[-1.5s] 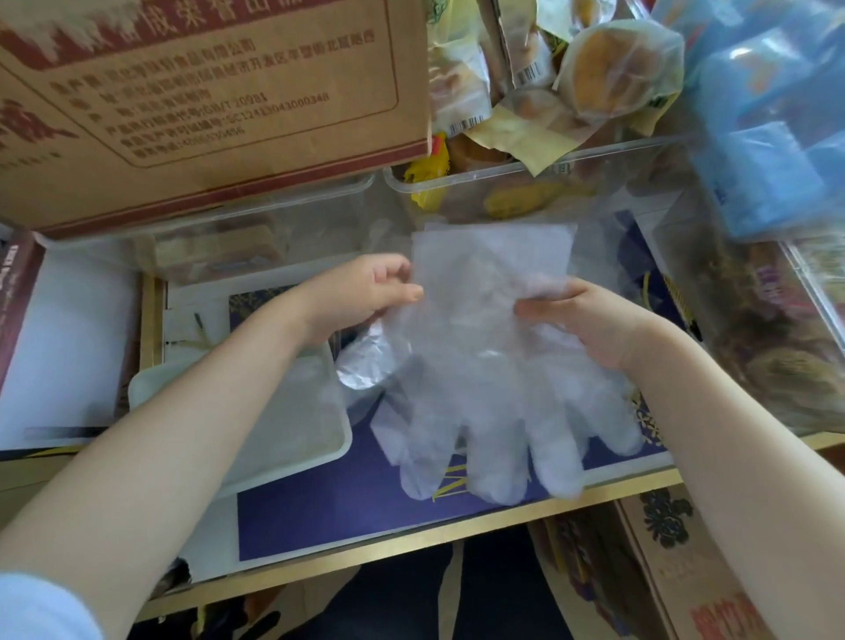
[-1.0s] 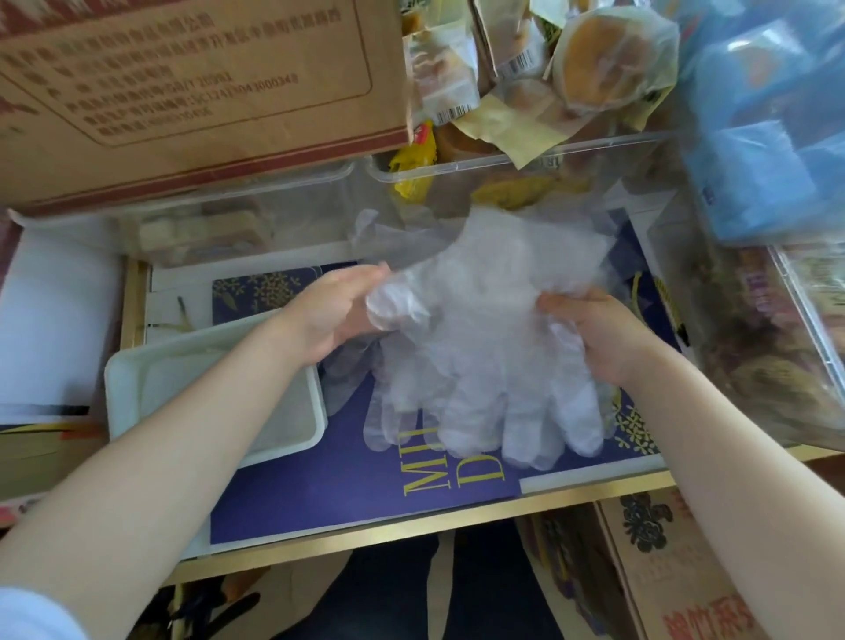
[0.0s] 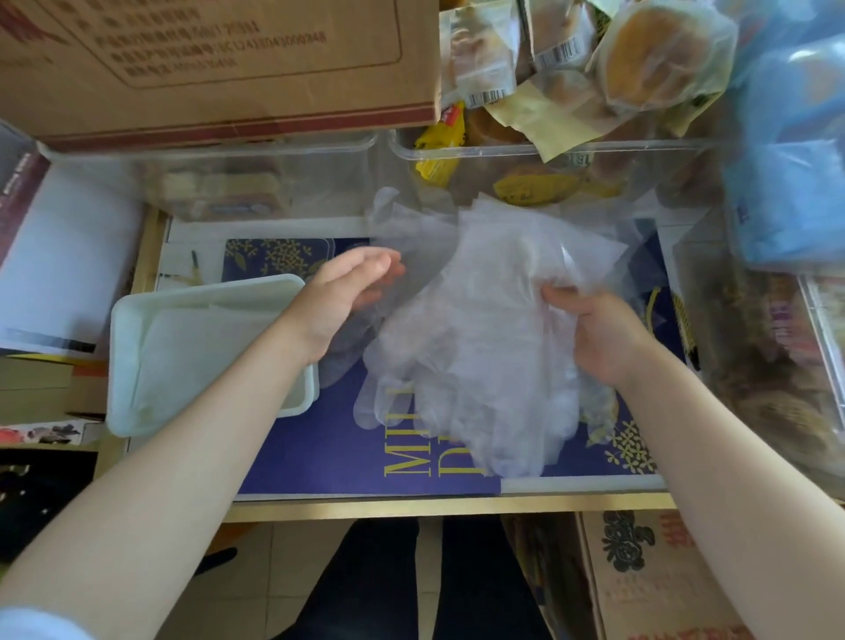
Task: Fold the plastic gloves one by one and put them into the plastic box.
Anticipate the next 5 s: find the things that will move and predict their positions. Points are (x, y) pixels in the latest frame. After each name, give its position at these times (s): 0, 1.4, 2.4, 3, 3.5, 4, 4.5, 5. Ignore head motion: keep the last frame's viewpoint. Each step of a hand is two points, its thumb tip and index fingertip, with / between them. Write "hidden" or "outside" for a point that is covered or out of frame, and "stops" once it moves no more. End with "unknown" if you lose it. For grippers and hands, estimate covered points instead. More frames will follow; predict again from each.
bunch of clear plastic gloves: (491, 330) (465, 292) (426, 320) (395, 376) (295, 381) (248, 384) (225, 365) (251, 366)
left hand: (388, 259)/(404, 256) (412, 283)/(417, 278) (396, 305)/(363, 238) (384, 307)/(359, 242) (259, 305)/(226, 264) (201, 299)/(190, 266) (138, 299)/(161, 306) (170, 356)/(168, 343)
right hand: (536, 292)/(524, 286) (510, 285)/(497, 289) (472, 324)/(473, 281) (369, 328)/(406, 338) (254, 307)/(256, 304) (200, 271)/(231, 306) (246, 330)/(262, 328) (274, 307)/(284, 304)

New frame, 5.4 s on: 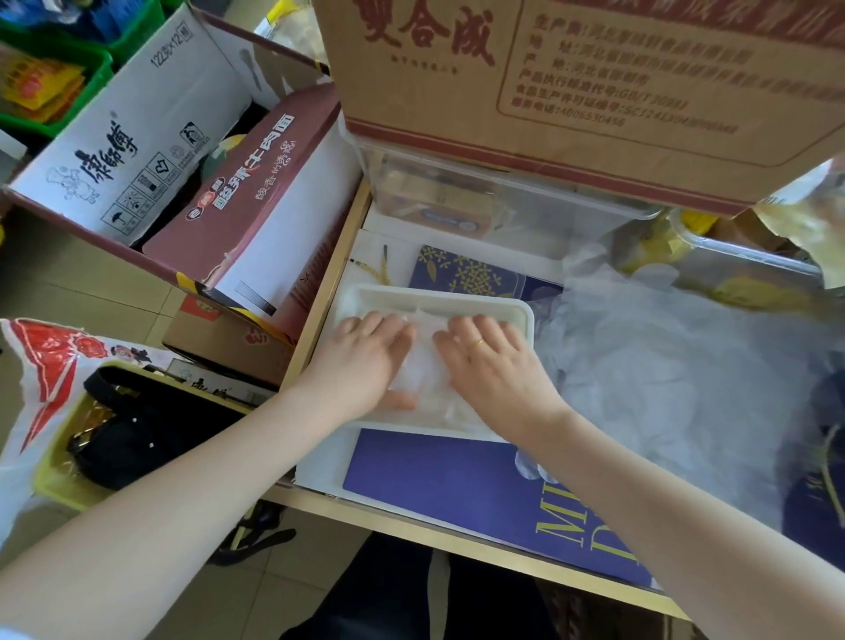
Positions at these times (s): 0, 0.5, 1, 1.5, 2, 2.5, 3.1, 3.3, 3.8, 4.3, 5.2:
bunch of clear plastic gloves: (425, 369) (430, 369) (384, 343) stops
clear plastic glove: hidden hidden hidden hidden (740, 457) (666, 439) (753, 433) (733, 433) (628, 410) (665, 381) (807, 524)
clear plastic glove: hidden hidden hidden hidden hidden hidden hidden hidden (700, 442) outside outside
left hand: (401, 421)/(387, 349) (355, 420)/(373, 337) (551, 361)/(542, 339) (646, 396)/(636, 363) (784, 419)/(765, 409) (642, 457)/(634, 386) (784, 380)/(694, 320) (710, 368)/(721, 385) (613, 336)/(627, 343) (640, 285)/(666, 289) outside
right hand: (465, 381)/(457, 343) (504, 422)/(491, 353) (642, 377)/(661, 345) (708, 401)/(707, 407) (796, 453)/(782, 457) (739, 391)/(731, 380) outside (811, 389)/(798, 401) (736, 424)/(755, 398) outside outside

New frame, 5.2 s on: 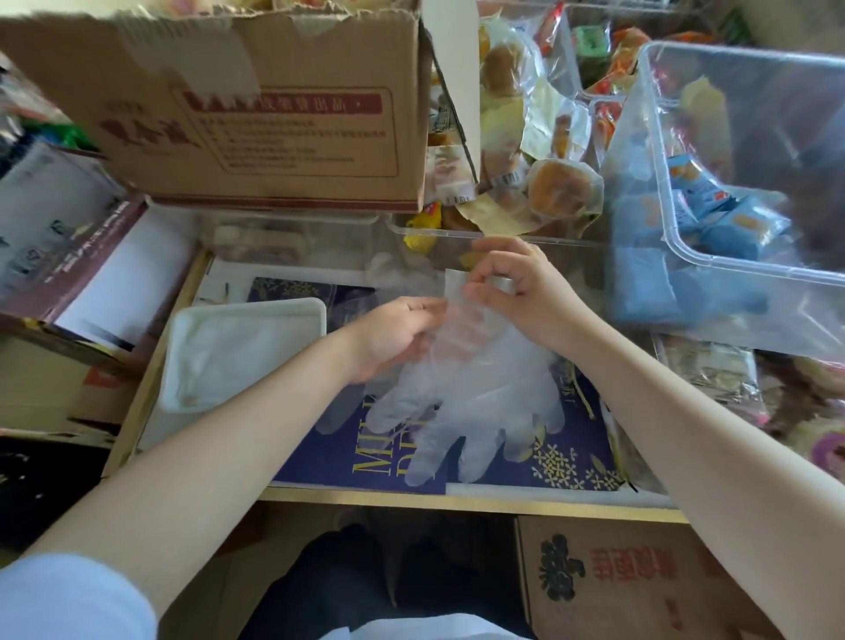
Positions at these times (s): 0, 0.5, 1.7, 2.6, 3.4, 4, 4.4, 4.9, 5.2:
clear plastic glove: (456, 383) (456, 387) (344, 368) (301, 375) (363, 377) (423, 372) (407, 393) (420, 385) (414, 382)
clear plastic glove: (486, 376) (476, 383) (352, 370) hidden hidden hidden hidden hidden hidden
clear plastic glove: hidden hidden hidden (437, 341) (442, 310) (537, 373) (444, 405) (430, 386) hidden
left hand: (456, 314)/(479, 319) (460, 348)/(471, 344) (334, 308)/(334, 320) (334, 312)/(322, 331) (375, 309)/(369, 322) (397, 316)/(402, 325) (402, 338)/(397, 348) (405, 330)/(413, 332) (403, 321)/(407, 329)
right hand: (465, 290)/(467, 292) (466, 309)/(481, 304) (400, 378)/(408, 381) (442, 307)/(448, 312) (486, 261)/(491, 271) (509, 295)/(496, 295) (481, 341)/(476, 344) (463, 346)/(470, 354) (468, 354)/(497, 327)

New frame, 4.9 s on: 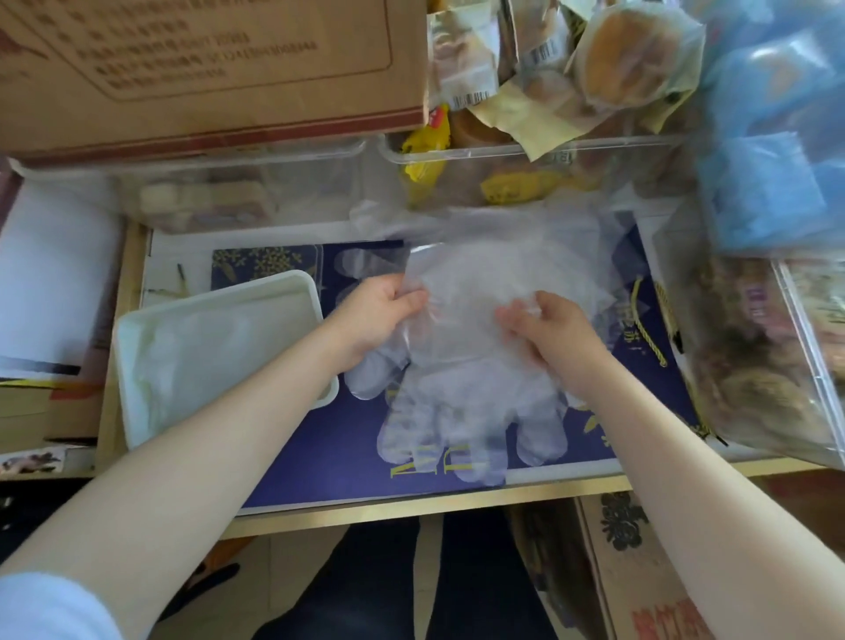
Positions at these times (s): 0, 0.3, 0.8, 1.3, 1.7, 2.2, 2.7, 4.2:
clear plastic glove: (456, 363) (450, 363) (455, 363) (458, 378) (427, 389) (430, 402) (455, 393) (427, 356)
clear plastic glove: hidden hidden hidden hidden (499, 304) (512, 346) (509, 310) (462, 335)
left hand: (425, 295)/(437, 298) (421, 285)/(429, 296) (421, 321)/(405, 333) (446, 287)/(446, 305) (407, 312)/(401, 335) (479, 325)/(462, 334) (469, 306)/(469, 321) (425, 258)/(442, 271)
right hand: (502, 305)/(514, 315) (510, 314)/(539, 272) (474, 264)/(491, 286) (455, 295)/(478, 312) (499, 292)/(519, 258) (487, 302)/(480, 303) (516, 288)/(521, 281) (481, 264)/(461, 263)

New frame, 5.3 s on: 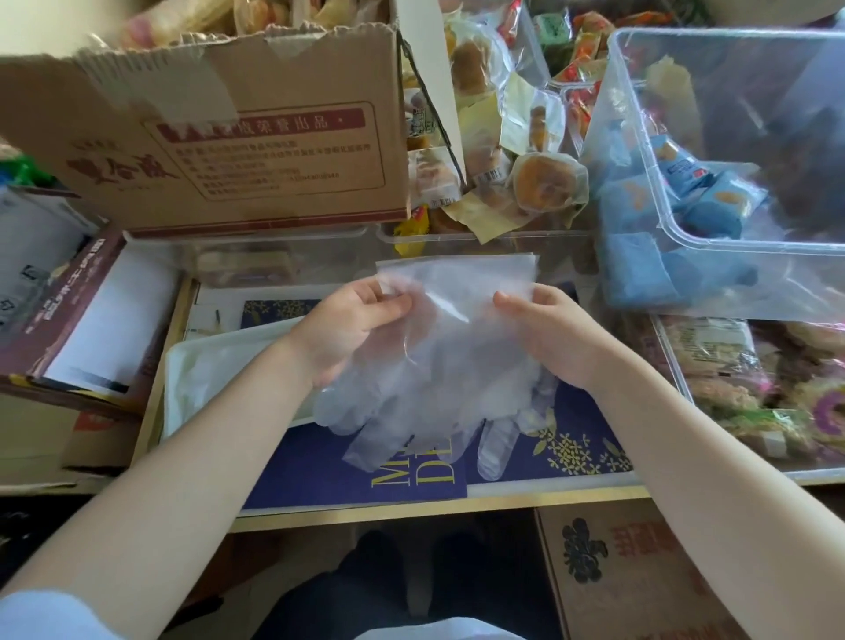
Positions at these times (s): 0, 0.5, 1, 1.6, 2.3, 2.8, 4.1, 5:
clear plastic glove: (436, 356) (464, 367) (450, 382) (396, 383) (410, 434) (449, 416) (403, 369) (421, 384)
clear plastic glove: hidden hidden hidden (486, 352) (481, 347) (512, 378) (477, 339) (435, 378)
left hand: (407, 300)/(426, 294) (403, 400)/(399, 390) (409, 337)/(410, 338) (378, 315)/(385, 323) (430, 361)/(434, 368) (485, 364)/(471, 372) (379, 300)/(385, 315) (418, 330)/(431, 321)
right hand: (490, 297)/(478, 305) (498, 309)/(500, 321) (466, 334)/(463, 318) (487, 345)/(487, 342) (510, 321)/(509, 321) (520, 346)/(509, 357) (498, 292)/(490, 299) (437, 316)/(458, 270)

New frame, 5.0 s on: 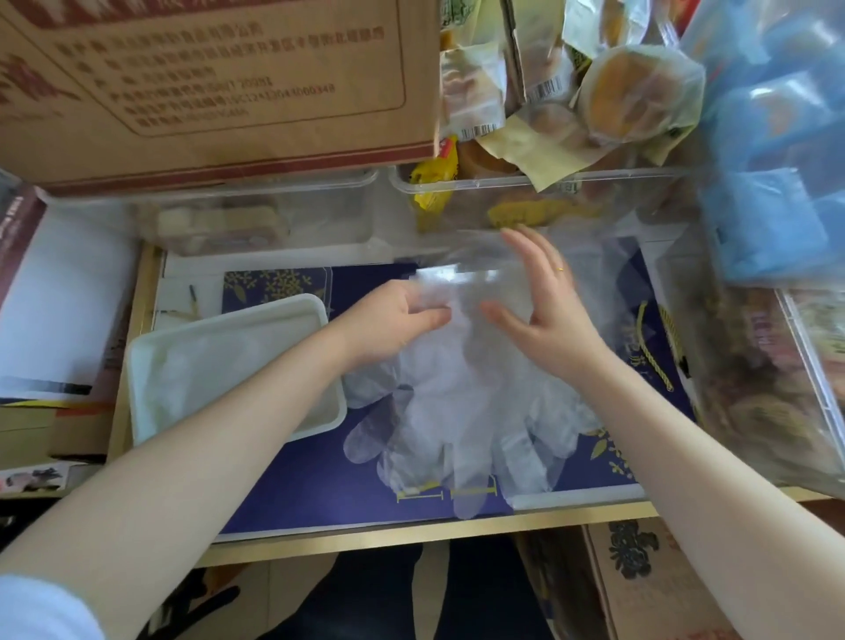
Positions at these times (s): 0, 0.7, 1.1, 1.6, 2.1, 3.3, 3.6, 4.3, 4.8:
clear plastic glove: (456, 383) (485, 376) (486, 383) (481, 380) (423, 393) (469, 415) (444, 412) (407, 331) (440, 382)
clear plastic glove: hidden hidden hidden hidden (520, 337) (522, 330) (511, 340) (466, 448) (470, 389)
left hand: (451, 313)/(466, 299) (428, 325)/(424, 337) (477, 302)/(468, 300) (425, 298)/(436, 290) (389, 302)/(377, 318) (471, 325)/(467, 335) (437, 318)/(429, 336) (379, 244)/(385, 262) (434, 283)/(447, 289)
right hand: (478, 297)/(503, 229) (510, 298)/(514, 300) (493, 308)/(499, 305) (512, 347)/(493, 357) (529, 333)/(535, 313) (545, 274)/(563, 225) (537, 264)/(538, 274) (473, 381)/(484, 419) (436, 295)/(446, 297)

